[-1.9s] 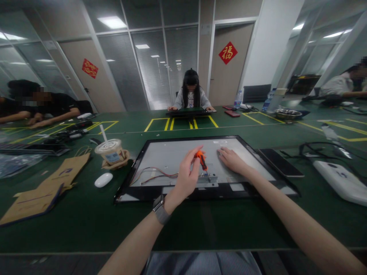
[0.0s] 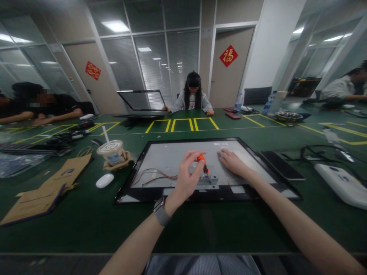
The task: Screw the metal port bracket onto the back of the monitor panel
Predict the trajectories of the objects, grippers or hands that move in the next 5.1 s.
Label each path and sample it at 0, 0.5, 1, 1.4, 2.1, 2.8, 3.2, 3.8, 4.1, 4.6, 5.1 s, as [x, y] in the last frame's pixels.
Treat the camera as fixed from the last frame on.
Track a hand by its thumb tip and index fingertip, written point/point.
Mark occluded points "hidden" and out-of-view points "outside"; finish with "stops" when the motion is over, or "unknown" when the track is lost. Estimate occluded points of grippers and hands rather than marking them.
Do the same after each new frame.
left hand: [202, 160]/[206, 154] [203, 159]/[206, 154] [204, 160]/[206, 154] [203, 161]/[209, 152] [201, 161]/[209, 152] [205, 162]/[207, 156] [205, 162]/[206, 155] [200, 160]/[206, 150] [202, 161]/[205, 155] [208, 165]/[211, 159] [203, 163]/[207, 153]

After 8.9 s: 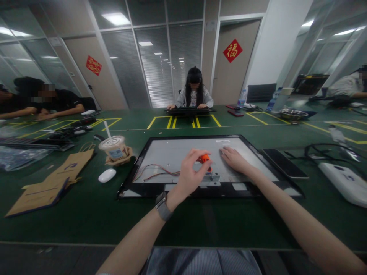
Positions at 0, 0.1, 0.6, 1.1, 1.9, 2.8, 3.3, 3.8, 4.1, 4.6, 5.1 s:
left hand: [210, 161]/[212, 155] [209, 160]/[211, 155] [208, 159]/[211, 151] [206, 157]/[210, 153] [202, 156]/[210, 150] [205, 158]/[212, 156] [207, 159]/[213, 154] [207, 159]/[214, 154] [205, 159]/[215, 152] [206, 160]/[215, 151] [207, 162]/[216, 155]

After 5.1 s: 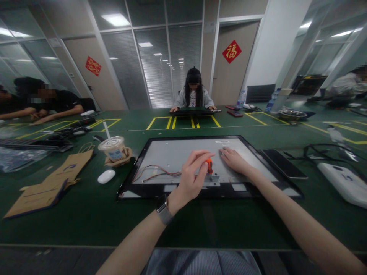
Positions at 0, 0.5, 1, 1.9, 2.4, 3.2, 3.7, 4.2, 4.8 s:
orange-handled screwdriver: [209, 167] [209, 167] [208, 169] [204, 164] [203, 164] [203, 163] [203, 161] [203, 163] [204, 165]
left hand: [206, 163]/[215, 156] [207, 164]/[215, 158] [211, 164]/[214, 160] [201, 154]/[206, 153] [201, 153]/[207, 155] [200, 154]/[206, 153] [199, 153]/[205, 148] [199, 153]/[206, 151] [205, 156]/[208, 155]

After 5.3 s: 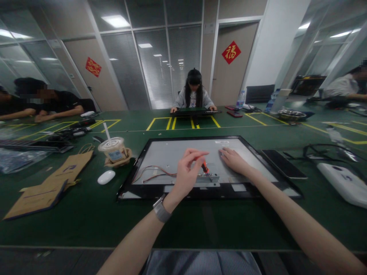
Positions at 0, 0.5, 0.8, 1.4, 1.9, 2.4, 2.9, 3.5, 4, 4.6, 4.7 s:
left hand: [204, 156]/[208, 154] [201, 154]/[206, 150] [199, 154]/[205, 147] [202, 157]/[207, 153] [202, 157]/[209, 150] [208, 160]/[209, 156] [203, 157]/[209, 153] [199, 155]/[207, 149] [202, 156]/[207, 149] [209, 161]/[210, 157] [207, 159]/[210, 155]

